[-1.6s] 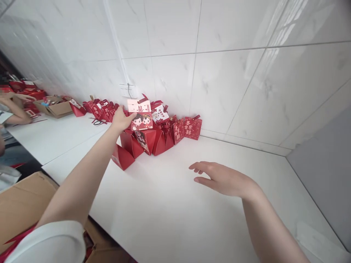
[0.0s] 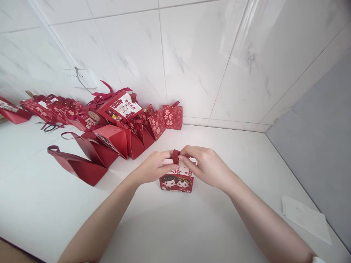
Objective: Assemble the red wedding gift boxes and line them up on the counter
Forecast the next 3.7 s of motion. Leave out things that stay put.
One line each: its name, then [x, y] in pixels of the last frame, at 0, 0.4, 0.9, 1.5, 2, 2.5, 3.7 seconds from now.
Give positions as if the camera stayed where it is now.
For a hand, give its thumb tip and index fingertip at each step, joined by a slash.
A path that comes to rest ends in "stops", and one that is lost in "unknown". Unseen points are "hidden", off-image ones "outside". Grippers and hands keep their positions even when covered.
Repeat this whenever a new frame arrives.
left hand: [178, 166]/[181, 165] [176, 162]/[180, 164] [179, 170]/[179, 168] [180, 167]/[177, 170] [179, 170]/[181, 170] [175, 164]/[176, 165] [172, 162]/[169, 167]
right hand: [184, 157]/[183, 161] [184, 161]/[184, 164] [186, 167]/[181, 159] [198, 167]/[191, 168] [187, 159]/[179, 148] [183, 164]/[183, 158] [181, 160]/[181, 165]

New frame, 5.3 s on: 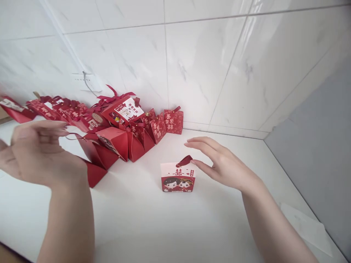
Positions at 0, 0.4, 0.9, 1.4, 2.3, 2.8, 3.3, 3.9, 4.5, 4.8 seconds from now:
red and cream gift box with cartoon wedding couple: [178, 178] [180, 176] [179, 173] [184, 174] [184, 170] [183, 168] [178, 160] [186, 154] stops
right hand: [196, 162]/[186, 146] [197, 166]/[185, 162] [193, 159]/[189, 155] [181, 154]/[178, 144] [196, 171]/[194, 162] [200, 167]/[191, 163] [187, 175]/[188, 157] [199, 165]/[191, 156] [196, 168]/[192, 157] [197, 168]/[192, 157]

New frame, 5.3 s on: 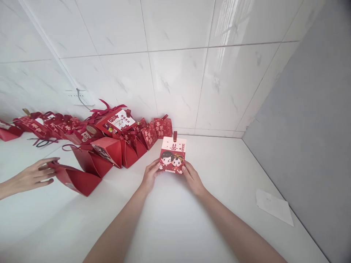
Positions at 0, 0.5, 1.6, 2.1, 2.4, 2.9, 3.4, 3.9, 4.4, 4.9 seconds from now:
red and cream gift box with cartoon wedding couple: [173, 156] [173, 161] [148, 157] [148, 158] [148, 156] [146, 153] [146, 153] [145, 153] [147, 152] [148, 153]
left hand: [160, 163]/[163, 158] [167, 170]/[162, 155] [139, 159]/[157, 154] stops
right hand: [183, 166]/[179, 158] [181, 174]/[179, 160] [182, 172]/[184, 159] stops

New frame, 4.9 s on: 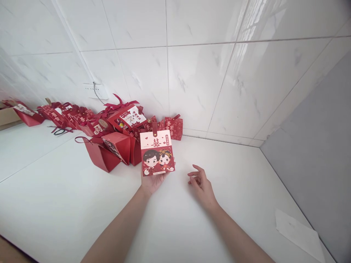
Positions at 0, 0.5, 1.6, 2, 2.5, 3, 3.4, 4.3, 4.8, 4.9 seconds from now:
red and cream gift box with cartoon wedding couple: [157, 153] [160, 153] [184, 170] [171, 158] [184, 166] [187, 169] [188, 168] [187, 169] [185, 166] [182, 167]
left hand: [147, 159]/[164, 153] [149, 157]/[166, 153] [180, 181]/[183, 172] [163, 162]/[167, 160] [177, 173]/[180, 168] [179, 182]/[180, 171] [180, 182]/[180, 173] [180, 182]/[181, 171] [176, 176]/[175, 166] [173, 172]/[173, 165]
right hand: [193, 177]/[193, 167] [193, 176]/[194, 166] [205, 169]/[203, 173] [204, 169]/[199, 169] [201, 171]/[197, 169] [200, 171]/[196, 167] [200, 170]/[197, 164] [199, 170]/[196, 167] [197, 173]/[197, 177] [193, 176]/[193, 181]

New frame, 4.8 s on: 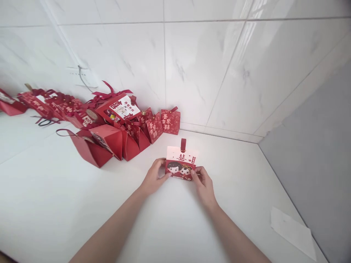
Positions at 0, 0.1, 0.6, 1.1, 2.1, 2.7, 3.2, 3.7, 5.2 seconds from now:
red and cream gift box with cartoon wedding couple: [180, 164] [177, 164] [177, 165] [174, 162] [156, 155] [159, 156] [156, 155] [166, 159] [174, 155]
left hand: [170, 174]/[170, 163] [168, 170]/[167, 163] [175, 186]/[167, 155] [176, 183]/[161, 152] [141, 157]/[164, 154] [142, 157]/[166, 155] [142, 156]/[165, 153] [156, 165]/[164, 158] [163, 161]/[165, 153]
right hand: [193, 171]/[193, 175] [189, 175]/[189, 179] [180, 187]/[178, 187] [183, 183]/[184, 180] [186, 176]/[185, 174] [187, 177]/[185, 175] [187, 176]/[185, 175] [188, 178]/[185, 164] [188, 174]/[184, 163]

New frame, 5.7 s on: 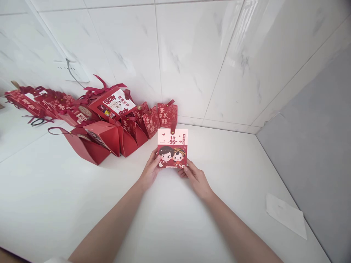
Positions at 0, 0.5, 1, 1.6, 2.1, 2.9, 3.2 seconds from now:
red and cream gift box with cartoon wedding couple: [172, 148] [172, 149] [174, 172] [179, 170] [179, 160] [176, 155] [174, 158]
left hand: [160, 155]/[162, 147] [160, 155]/[163, 146] [152, 152]/[155, 168] [169, 164]/[166, 159] [172, 169]/[173, 159] [165, 161]/[168, 158] [165, 160]/[158, 146]
right hand: [186, 167]/[182, 156] [185, 167]/[182, 157] [190, 165]/[195, 152] [194, 167]/[187, 161] [191, 163]/[188, 158] [191, 164]/[187, 161] [183, 171]/[185, 166]

